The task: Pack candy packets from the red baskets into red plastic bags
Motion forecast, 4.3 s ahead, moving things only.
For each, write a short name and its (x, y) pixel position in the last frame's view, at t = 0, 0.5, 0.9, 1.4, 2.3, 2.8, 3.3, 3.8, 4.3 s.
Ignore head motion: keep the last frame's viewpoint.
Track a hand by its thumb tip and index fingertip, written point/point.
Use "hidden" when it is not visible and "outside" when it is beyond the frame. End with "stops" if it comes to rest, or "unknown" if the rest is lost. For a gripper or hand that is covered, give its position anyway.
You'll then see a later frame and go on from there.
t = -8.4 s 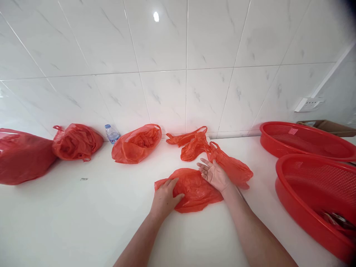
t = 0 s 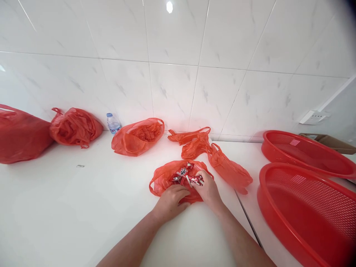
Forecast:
red candy packet with black lettering: (184, 171) (184, 171) (184, 171) (182, 172) (181, 169) (186, 168) (188, 165) (189, 167) (188, 168)
red candy packet with white logo: (195, 180) (191, 186) (174, 177) (179, 183) (182, 182) (180, 177) (180, 174) (179, 173) (177, 173)
dark red candy packet: (176, 179) (179, 188) (165, 179) hidden hidden hidden hidden hidden hidden
left hand: (186, 202)/(193, 195) (189, 186)/(187, 184) (171, 178)/(171, 179) (176, 186)/(181, 181) (182, 185)/(182, 178) (178, 181)/(180, 171) (177, 177)/(180, 173) (174, 176)/(178, 172) (174, 175)/(177, 171)
right hand: (193, 182)/(196, 178) (188, 188)/(189, 181) (194, 177)/(191, 172) (190, 170)/(187, 162) (185, 174)/(182, 169) (188, 171)/(187, 166) (189, 168)/(188, 163) (190, 171)/(190, 163) (186, 171)/(188, 163)

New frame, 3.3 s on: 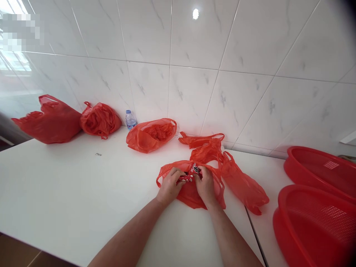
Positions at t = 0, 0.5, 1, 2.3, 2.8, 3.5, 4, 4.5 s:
red candy packet with white logo: (187, 178) (185, 177) (184, 176) (187, 179) (185, 176) (187, 183) (180, 182) (181, 185)
left hand: (183, 180)/(187, 176) (180, 178)/(185, 175) (181, 178)/(184, 174) (182, 180)/(188, 178) (181, 179)/(184, 175) (186, 186)/(190, 177) (183, 183)/(189, 178) (184, 185)/(190, 185)
right hand: (197, 173)/(196, 168) (198, 176)/(198, 168) (193, 175)/(196, 168) (195, 176)/(191, 171) (197, 174)/(194, 176) (203, 171)/(199, 171) (206, 184)/(203, 178) (202, 181)/(203, 178)

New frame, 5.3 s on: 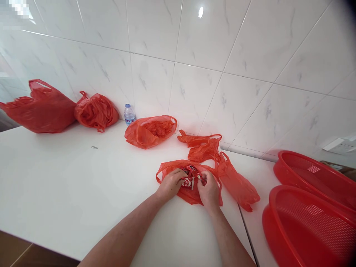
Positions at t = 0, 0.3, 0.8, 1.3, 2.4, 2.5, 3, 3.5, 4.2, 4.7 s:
red candy packet with black lettering: (191, 170) (191, 170) (191, 170) (191, 170) (197, 172) (197, 173) (199, 174) (202, 174) stops
right hand: (201, 180)/(201, 175) (201, 180)/(200, 177) (203, 184)/(202, 176) (200, 176)/(198, 173) (198, 179)/(199, 168) (199, 179)/(198, 170) (198, 175)/(200, 177) (201, 175)/(201, 173) stops

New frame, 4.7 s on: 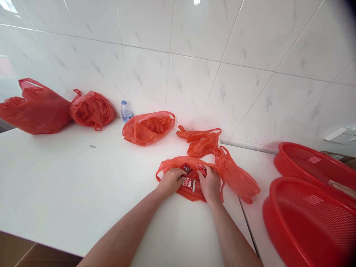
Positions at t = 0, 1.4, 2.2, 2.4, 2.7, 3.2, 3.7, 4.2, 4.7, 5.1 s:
left hand: (183, 178)/(189, 177) (181, 173)/(182, 163) (182, 173)/(184, 172) (185, 175)/(186, 169) (185, 178)/(186, 175) (181, 173)/(182, 174) (181, 172)/(183, 171) (178, 172)/(182, 165) (178, 172)/(183, 166) (188, 178)/(191, 176)
right hand: (199, 171)/(201, 166) (191, 175)/(185, 172) (190, 176)/(188, 173) (190, 176)/(189, 178) (190, 177)/(189, 179) (202, 171)/(199, 169) (200, 176)/(202, 178) (199, 178)/(201, 179) (199, 176)/(200, 175) (193, 180)/(190, 176)

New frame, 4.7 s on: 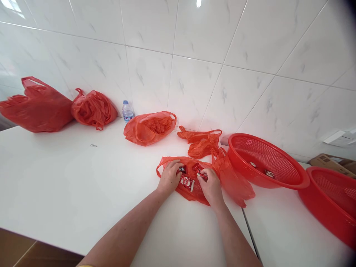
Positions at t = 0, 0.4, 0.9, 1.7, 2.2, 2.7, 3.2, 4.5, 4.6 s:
red candy packet with white logo: (187, 182) (189, 183) (186, 180) (201, 170) (192, 174) stops
dark red candy packet: (182, 169) hidden hidden (187, 177) (187, 186) stops
left hand: (179, 172)/(185, 166) (189, 179)/(192, 176) (181, 169)/(183, 169) (188, 179)/(190, 178) (183, 174)/(186, 175) (172, 167)/(173, 157) (160, 164)/(159, 157) (170, 162)/(166, 149) (177, 167)/(181, 160)
right hand: (200, 177)/(201, 175) (195, 180)/(192, 176) (187, 184)/(187, 180) (202, 174)/(205, 172) (200, 175)/(198, 171) (214, 171)/(212, 167) (222, 173)/(222, 175) (209, 173)/(209, 172) (216, 171)/(223, 166)

